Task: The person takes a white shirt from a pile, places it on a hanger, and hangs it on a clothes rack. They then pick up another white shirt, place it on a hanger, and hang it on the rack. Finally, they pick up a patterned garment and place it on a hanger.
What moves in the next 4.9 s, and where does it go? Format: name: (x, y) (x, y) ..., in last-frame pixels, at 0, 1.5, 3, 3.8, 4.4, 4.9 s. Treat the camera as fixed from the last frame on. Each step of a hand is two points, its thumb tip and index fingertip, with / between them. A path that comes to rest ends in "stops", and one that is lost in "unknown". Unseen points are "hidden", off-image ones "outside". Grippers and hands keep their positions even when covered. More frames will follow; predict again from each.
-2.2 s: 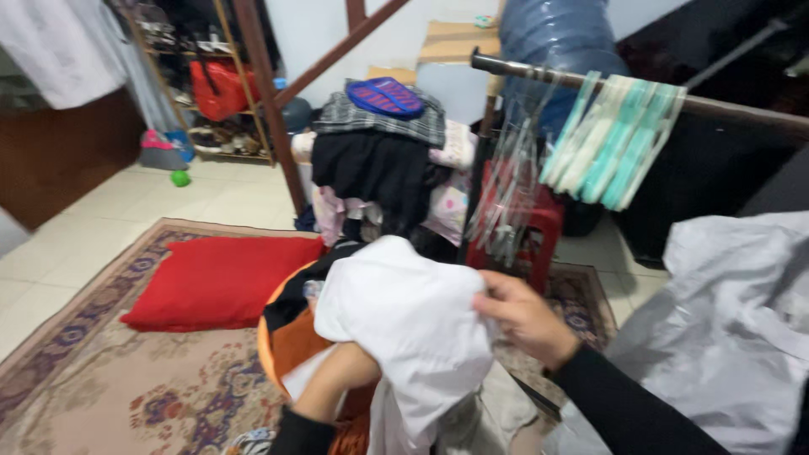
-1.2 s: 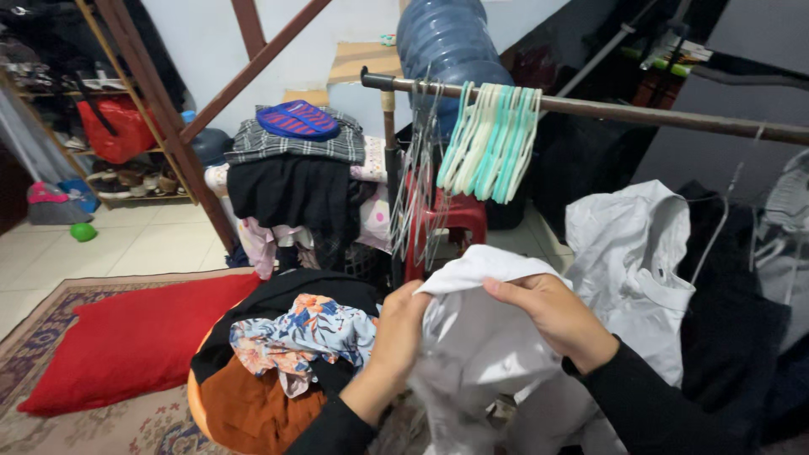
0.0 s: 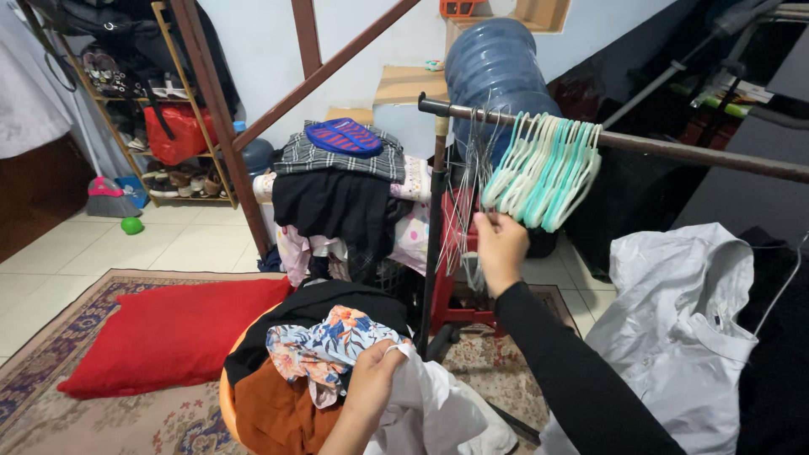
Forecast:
white button-up shirt: (427, 407) (428, 397) (468, 363) (455, 340) (439, 374) (496, 374)
thin wire hanger: (480, 227) (526, 297) (560, 321) (504, 264) (698, 392) outside
tangled bunch of wire hangers: (463, 202) (463, 202) (474, 192) (462, 153) (458, 216) (458, 216)
left hand: (404, 348)/(402, 366) (409, 344)/(410, 358) (505, 227)/(503, 230) (448, 175)/(454, 197) (446, 283)/(438, 275) (525, 256)/(528, 268)
right hand: (479, 215)/(483, 220) (521, 237)/(518, 213) (562, 282)/(546, 267) (510, 233)/(514, 248) (719, 342)/(698, 330) (777, 379)/(746, 352)

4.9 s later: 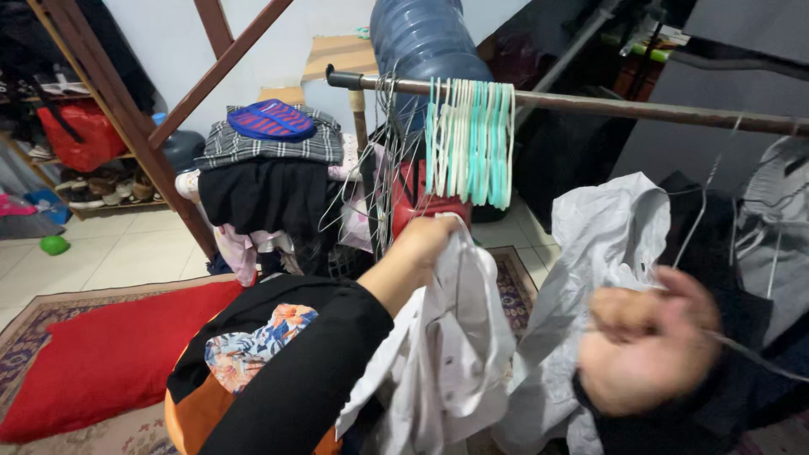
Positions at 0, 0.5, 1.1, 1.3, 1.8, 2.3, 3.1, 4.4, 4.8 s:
white button-up shirt: (442, 341) (489, 367) (537, 379) (526, 367) (540, 350) (568, 383) (578, 362) (538, 317) (538, 317)
thin wire hanger: (720, 341) (559, 310) (559, 315) (554, 284) (591, 282) (588, 299) (675, 280) hidden hidden
left hand: (460, 221)/(465, 232) (390, 241)/(398, 245) (513, 376)/(503, 336) (563, 388)/(554, 361) (523, 442)/(517, 428) (545, 287)/(530, 296) (435, 302)/(434, 283) (401, 356)/(397, 350) (360, 407)/(352, 407)
right hand: (676, 311)/(650, 290) (583, 298)/(563, 294) (534, 283)/(521, 289) (537, 260)/(522, 266) (591, 253)/(574, 262) (588, 278)/(569, 289) (684, 263)/(659, 266) (501, 262)/(504, 239) (362, 353)/(359, 343)

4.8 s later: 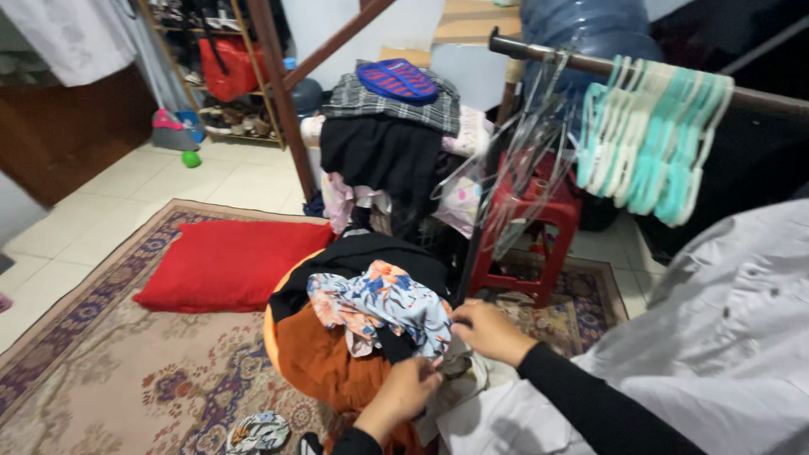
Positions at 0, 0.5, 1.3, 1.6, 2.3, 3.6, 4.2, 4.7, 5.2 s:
blue and orange floral garment: (379, 307) (366, 295) (368, 349) (373, 347) (353, 371) (314, 375) stops
cream and pink patterned garment: hidden hidden (378, 304) (378, 304) (378, 304) (354, 310) (458, 325) (383, 296) (370, 299)
left hand: (440, 377)/(431, 375) (380, 369)/(375, 370) (343, 340)/(366, 340) (361, 340)/(385, 340) (339, 350)/(353, 338) (358, 340)/(369, 338) (376, 316)/(395, 311) (325, 278)/(326, 292) (391, 344)/(383, 336)
right hand: (454, 327)/(453, 317) (405, 334)/(422, 269) (406, 363)/(399, 359) (405, 351)/(412, 358) (374, 340)/(379, 350) (379, 292)/(376, 249) (420, 276)/(408, 237) (413, 233)/(402, 234) (412, 305)/(417, 300)

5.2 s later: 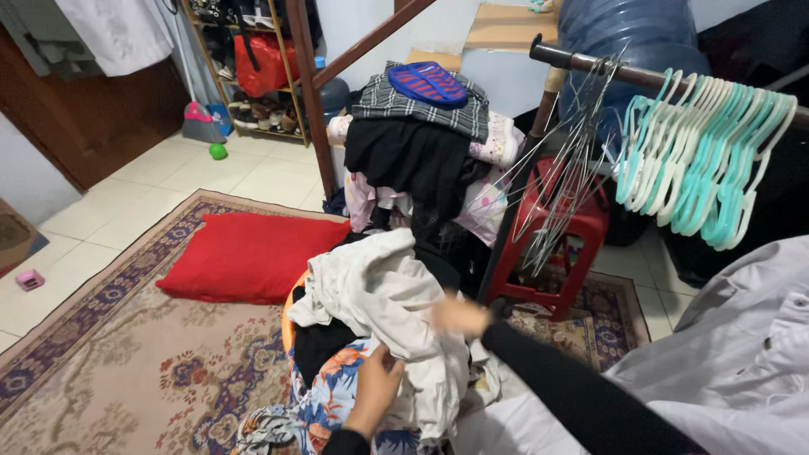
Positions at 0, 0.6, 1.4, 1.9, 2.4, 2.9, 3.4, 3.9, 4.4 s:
left hand: (402, 361)/(394, 352) (400, 379)/(397, 375) (424, 434)/(410, 393) (404, 342)/(403, 333) (426, 320)/(429, 319) (412, 321)/(420, 328) (406, 320)/(417, 317) (403, 321)/(417, 329) (412, 327)/(424, 333)
right hand: (425, 322)/(430, 316) (426, 414)/(432, 373) (432, 409)/(441, 402) (446, 312)/(428, 310) (442, 324)/(429, 326) (426, 334)/(422, 314) (426, 351)/(429, 330) (429, 348)/(430, 336) (430, 331)/(423, 332)

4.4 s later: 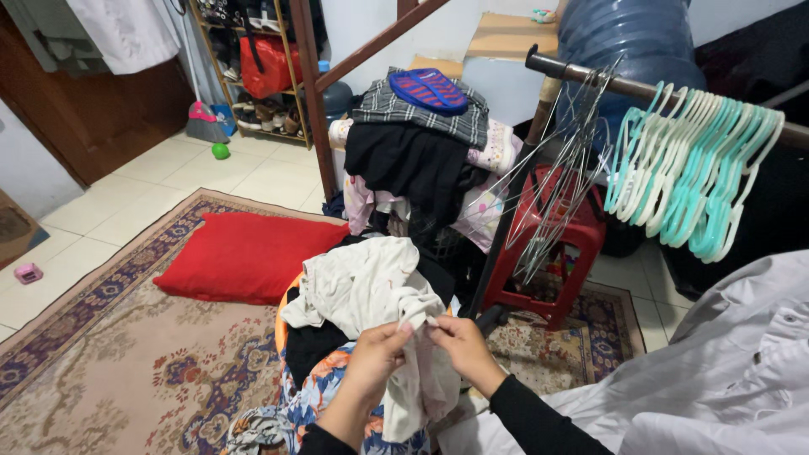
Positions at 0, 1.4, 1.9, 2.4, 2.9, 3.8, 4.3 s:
cream and pink patterned garment: (379, 310) (385, 335) (416, 356) (393, 369) (397, 380) (400, 353) (404, 344)
left hand: (411, 323)/(423, 330) (410, 325)/(390, 312) (396, 352)/(409, 343) (358, 315)/(381, 316) (411, 342)/(405, 326) (370, 305)/(367, 320) (355, 292)/(369, 296)
right hand: (429, 329)/(422, 329) (433, 310)/(421, 291) (448, 275)/(433, 272) (452, 325)/(434, 311) (424, 314)/(426, 320) (452, 335)/(433, 325) (453, 331)/(454, 314)

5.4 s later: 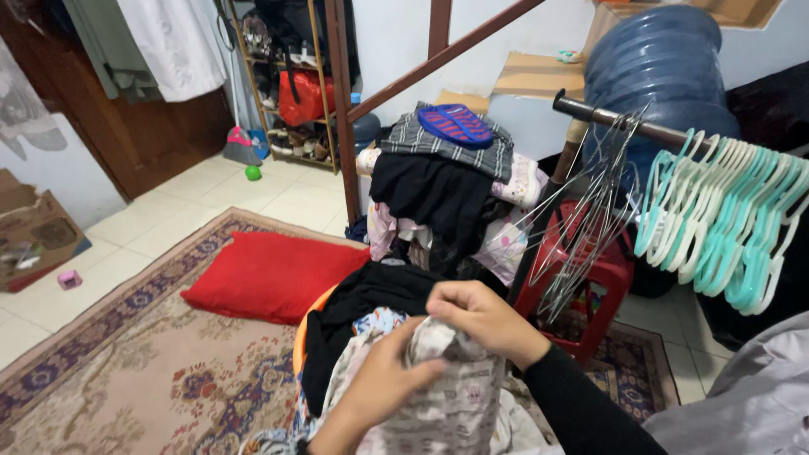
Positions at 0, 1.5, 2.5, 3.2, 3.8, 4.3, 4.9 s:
cream and pink patterned garment: (430, 392) (405, 399) (409, 403) (423, 385) (414, 379) (421, 397) (415, 403)
left hand: (427, 357)/(426, 334) (417, 351)/(419, 338) (428, 360)/(426, 348) (410, 361)/(425, 359) (293, 297)/(316, 297) (464, 452)/(471, 431) outside
right hand: (431, 302)/(437, 317) (425, 394)/(418, 296) (438, 387)/(420, 373) (474, 297)/(435, 305) (576, 336)/(567, 328) (524, 367)/(513, 362) (486, 316)/(476, 316)

